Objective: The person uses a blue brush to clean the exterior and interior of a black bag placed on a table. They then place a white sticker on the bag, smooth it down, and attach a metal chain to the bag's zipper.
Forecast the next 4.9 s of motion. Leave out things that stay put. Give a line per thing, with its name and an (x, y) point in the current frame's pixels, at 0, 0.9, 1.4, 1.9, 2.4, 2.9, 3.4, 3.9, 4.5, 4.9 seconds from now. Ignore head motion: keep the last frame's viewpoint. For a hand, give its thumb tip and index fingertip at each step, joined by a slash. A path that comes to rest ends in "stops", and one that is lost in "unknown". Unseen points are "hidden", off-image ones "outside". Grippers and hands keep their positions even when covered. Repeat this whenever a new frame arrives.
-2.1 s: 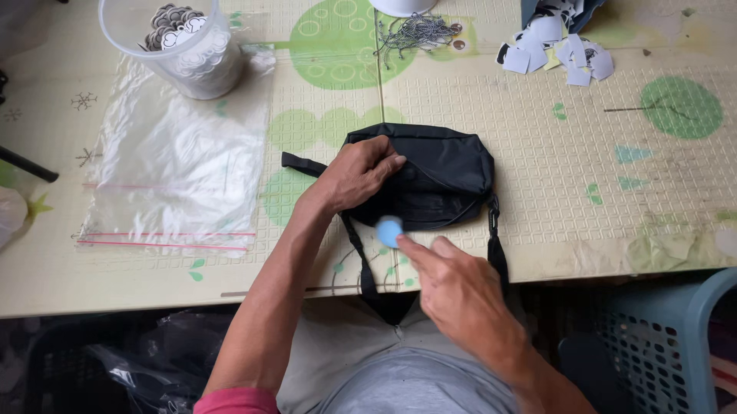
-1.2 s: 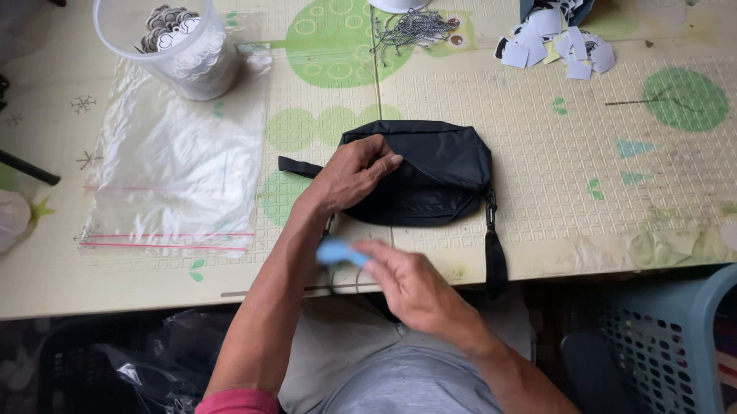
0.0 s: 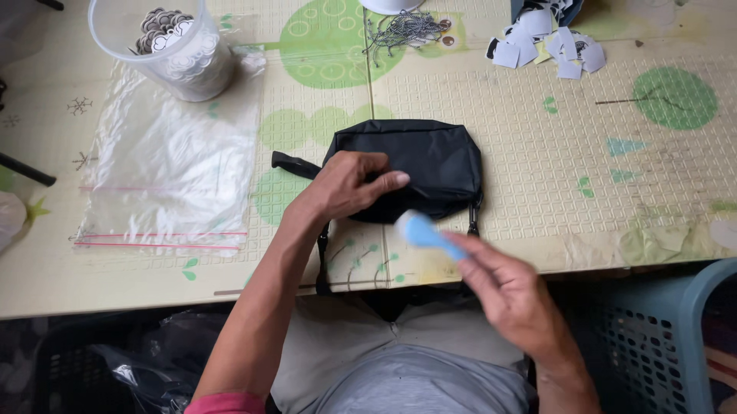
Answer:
small blue brush: (435, 238) (535, 145) (514, 196) (507, 194) (514, 189) (547, 195) (537, 187) (544, 198) (544, 204) (526, 187)
left hand: (406, 178)/(361, 181) (481, 202)/(491, 176) (479, 193)/(490, 176) (468, 188)/(487, 175) (464, 188)/(482, 182) (497, 185)/(488, 183) (494, 180)/(488, 182) (490, 191)/(497, 186) (479, 193)/(495, 184) (495, 192)/(489, 160)
right hand: (462, 266)/(446, 232) (508, 182)/(535, 175) (527, 209)/(516, 194) (517, 204)/(511, 195) (526, 206)/(520, 190) (561, 219)/(559, 188) (549, 206)/(542, 183) (557, 215)/(549, 191) (561, 214)/(551, 195) (541, 193)/(526, 181)

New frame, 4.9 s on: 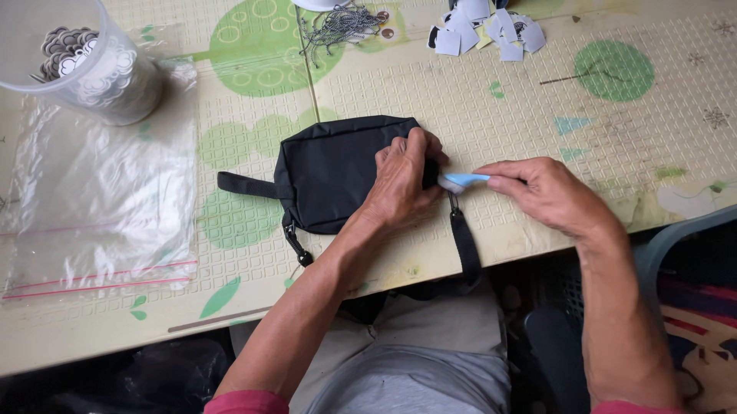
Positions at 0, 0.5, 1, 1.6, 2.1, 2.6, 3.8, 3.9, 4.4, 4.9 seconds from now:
small blue brush: (474, 179) (487, 181) (484, 158) (499, 182) (467, 186) (458, 183) (452, 203) (448, 202) (460, 208) (481, 210)
left hand: (445, 187)/(435, 156) (434, 191)/(440, 163) (440, 196)/(448, 155) (463, 217)/(449, 191) (428, 199)/(418, 179) (423, 205)/(414, 177) (418, 199)/(412, 175) (416, 198)/(411, 176) (421, 201)/(433, 194) (421, 209)/(433, 185)
right hand: (489, 184)/(474, 173) (502, 183)/(488, 172) (494, 161)/(487, 151) (497, 188)/(495, 166) (473, 197)/(465, 178) (464, 191)/(456, 178) (457, 209)/(446, 198) (455, 207)/(444, 196) (462, 215)/(460, 200) (484, 221)/(483, 199)

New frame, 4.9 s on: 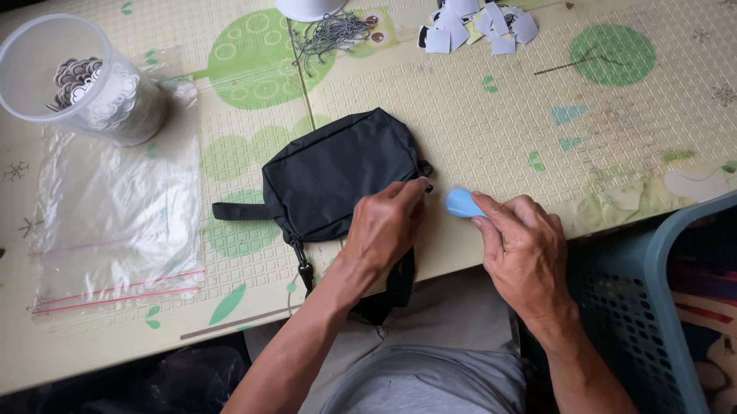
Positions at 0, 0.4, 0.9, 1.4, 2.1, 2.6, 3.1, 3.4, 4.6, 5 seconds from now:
small blue brush: (474, 207) (445, 204) (452, 181) (439, 181) (460, 152) (325, 221) (297, 224) (282, 245) (284, 230) (290, 235)
left hand: (416, 209)/(426, 185) (406, 188)/(420, 178) (401, 186)/(416, 181) (387, 179)/(408, 170) (429, 205)/(431, 182) (309, 257)/(266, 240) (257, 256)/(271, 233) (249, 252)/(273, 232) (258, 250)/(271, 223) (270, 264)/(253, 240)
right hand: (478, 218)/(476, 196) (448, 210)/(439, 196) (457, 191)/(454, 171) (443, 191)/(440, 172) (459, 158)/(457, 136) (335, 229)/(319, 211) (306, 228)/(290, 220) (300, 246)/(274, 240) (291, 233)/(280, 226) (295, 239)/(284, 234)

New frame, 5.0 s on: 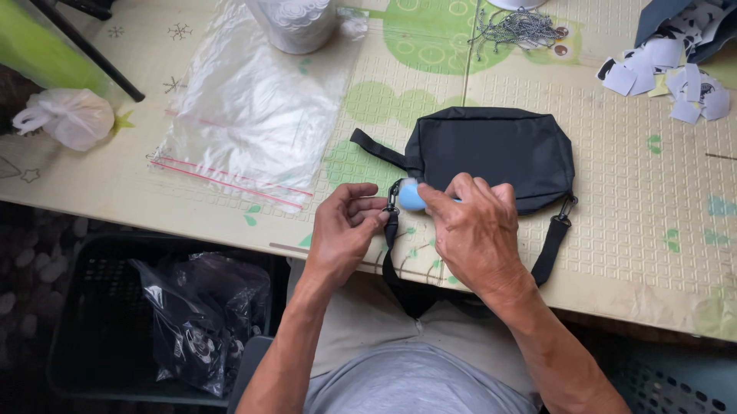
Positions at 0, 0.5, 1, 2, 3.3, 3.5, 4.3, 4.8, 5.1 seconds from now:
small blue brush: (425, 198) (411, 209) (441, 182) (434, 193) (425, 233) (453, 239) (433, 212) (427, 228) (426, 211)
left hand: (388, 216)/(375, 188) (379, 210)/(364, 186) (389, 219)/(369, 191) (403, 233)/(398, 220) (392, 229)/(375, 208) (398, 233)/(405, 223) (386, 220)/(395, 210) (385, 207)/(392, 197) (378, 206)/(388, 200)
right hand: (428, 205)/(419, 195) (420, 215)/(407, 202) (449, 192)/(446, 177) (442, 198)/(429, 192) (445, 242)/(418, 233) (460, 250)/(448, 229) (438, 221)/(431, 203) (431, 237)/(424, 218) (431, 217)/(426, 201)

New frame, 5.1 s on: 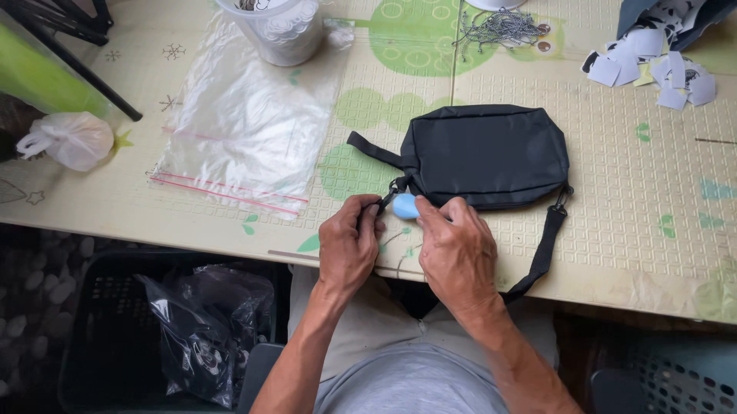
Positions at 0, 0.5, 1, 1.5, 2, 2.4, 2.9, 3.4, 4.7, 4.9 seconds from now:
small blue brush: (418, 209) (409, 198) (400, 216) (396, 221) (455, 176) (510, 167) (468, 174) (440, 150) (440, 144) (447, 166)
left hand: (371, 207)/(381, 201) (374, 216)/(376, 212) (367, 207)/(374, 208) (364, 205)/(371, 206) (412, 202)/(382, 190) (426, 195)/(393, 141) (425, 201)/(434, 133) (428, 208)/(433, 80) (447, 213)/(454, 178) (451, 206)/(452, 175)
right hand: (423, 216)/(417, 200) (416, 208)/(410, 194) (404, 226)/(398, 213) (401, 229)/(394, 217) (455, 185)/(458, 161) (516, 173)/(514, 168) (473, 186)/(474, 172) (442, 157)/(442, 145) (444, 143)/(437, 134) (451, 163)/(435, 157)

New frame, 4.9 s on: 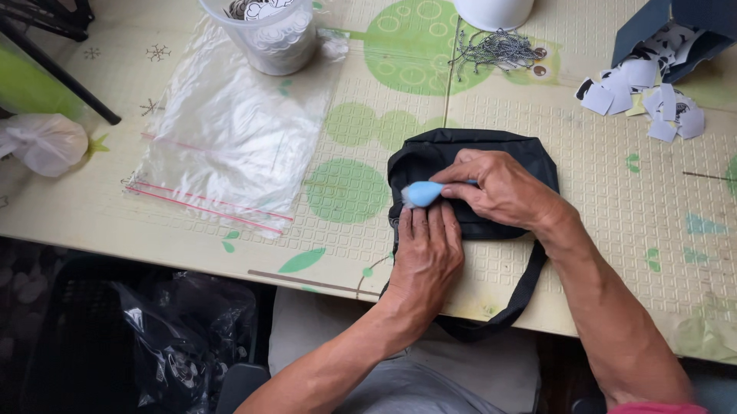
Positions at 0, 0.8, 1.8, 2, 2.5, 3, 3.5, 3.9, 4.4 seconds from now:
black shoulder bag: (476, 183) (474, 184) (474, 185) (472, 182) (477, 184) (470, 183) (631, 169) (508, 169) (463, 175)
small blue brush: (438, 191) (408, 183) (427, 144) (430, 219) (595, 172) (625, 169) (643, 189) (615, 179) (529, 156)
left hand: (440, 233)/(443, 201) (439, 238)/(443, 204) (438, 242)/(442, 207) (438, 241)/(444, 211) (502, 245)/(503, 222) (550, 216)/(564, 206) (635, 170)/(715, 135) (417, 173)/(423, 154) (409, 187)/(385, 151)
right hand: (442, 188)/(426, 182) (409, 178)/(411, 181) (431, 151)/(433, 145) (431, 216)/(420, 219) (588, 181)/(590, 186) (629, 180)/(613, 187) (657, 182)/(624, 170) (622, 176)/(609, 182) (532, 172)/(530, 165)

